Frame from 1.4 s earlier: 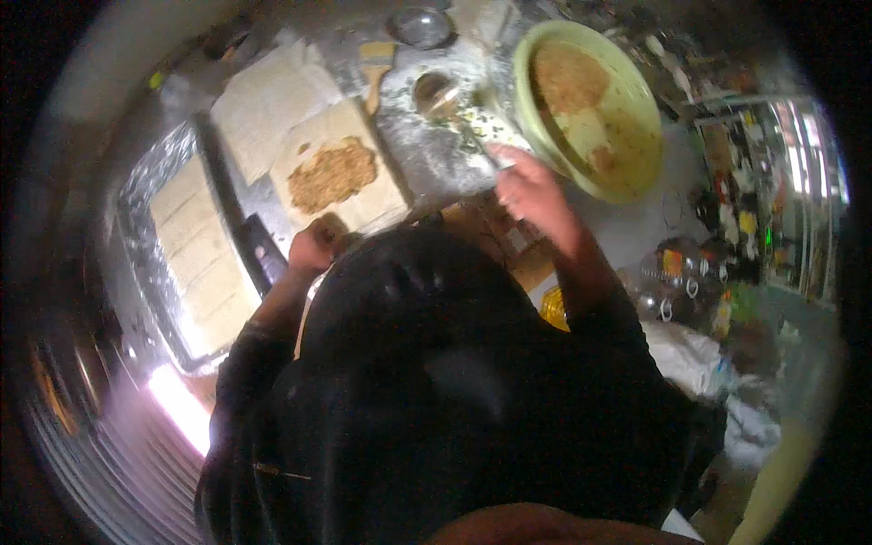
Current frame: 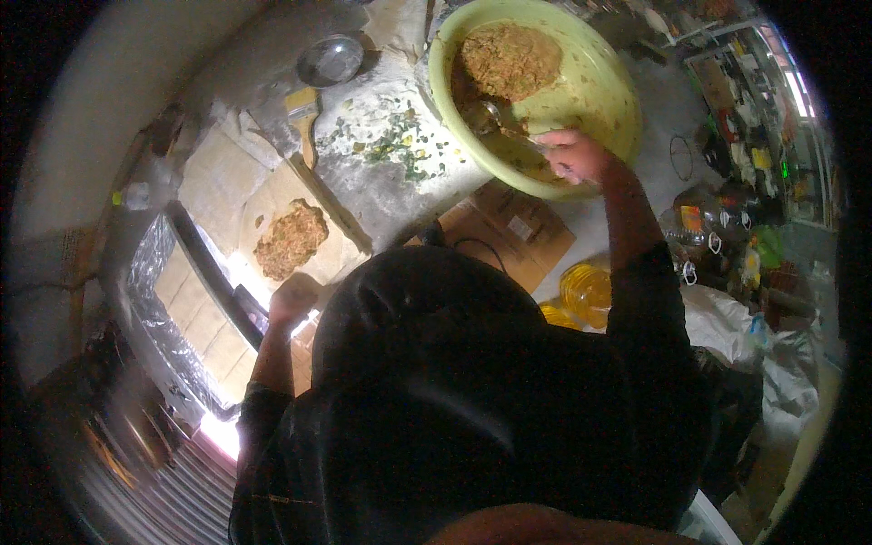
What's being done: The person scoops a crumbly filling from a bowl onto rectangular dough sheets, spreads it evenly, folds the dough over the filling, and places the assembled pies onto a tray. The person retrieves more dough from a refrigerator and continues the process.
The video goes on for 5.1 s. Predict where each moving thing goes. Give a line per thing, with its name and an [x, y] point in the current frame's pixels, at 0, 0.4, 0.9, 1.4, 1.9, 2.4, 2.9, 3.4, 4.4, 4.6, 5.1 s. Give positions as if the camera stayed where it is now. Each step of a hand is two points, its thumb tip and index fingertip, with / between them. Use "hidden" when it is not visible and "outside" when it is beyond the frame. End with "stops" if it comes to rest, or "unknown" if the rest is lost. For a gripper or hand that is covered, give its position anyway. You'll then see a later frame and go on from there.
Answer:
long metal spoon: [512, 129] [436, 122] [298, 222] [313, 239] [340, 210] [544, 89] [510, 94] [492, 99] stops
left hand: [311, 294]/[312, 288] [321, 295]/[317, 288] [325, 288]/[318, 284] [324, 285]/[320, 276] [327, 291]/[320, 283] [326, 291]/[315, 287] [331, 287]/[319, 275] [313, 282]/[306, 270] [321, 263]/[296, 233] [327, 263]/[301, 233] [317, 264]/[290, 236]
right hand: [549, 159]/[534, 148] [516, 169]/[492, 139] [359, 235]/[331, 216] [349, 243]/[343, 226] [402, 238]/[388, 214] [550, 133]/[553, 122] [510, 110]/[511, 92] [359, 262]/[354, 246] [318, 189]/[322, 180] [315, 217]/[304, 197] [329, 253]/[299, 225]

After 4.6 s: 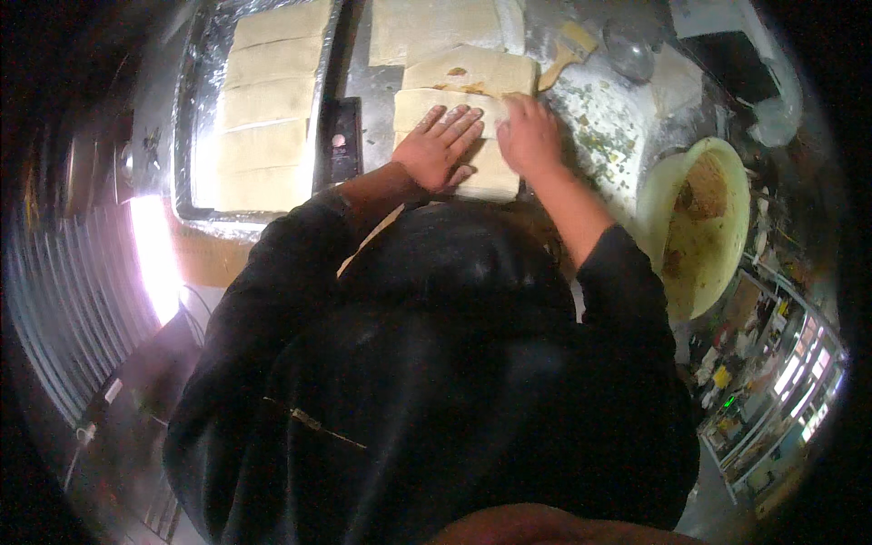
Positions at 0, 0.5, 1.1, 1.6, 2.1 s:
left hand: [472, 168]/[479, 122] [461, 159]/[462, 112] [437, 67]/[437, 47] [441, 51]/[438, 42] [425, 139]/[433, 118]
right hand: [498, 122]/[506, 97] [473, 159]/[477, 111] [505, 75]/[510, 50] [511, 64]/[511, 58] [508, 139]/[510, 136]

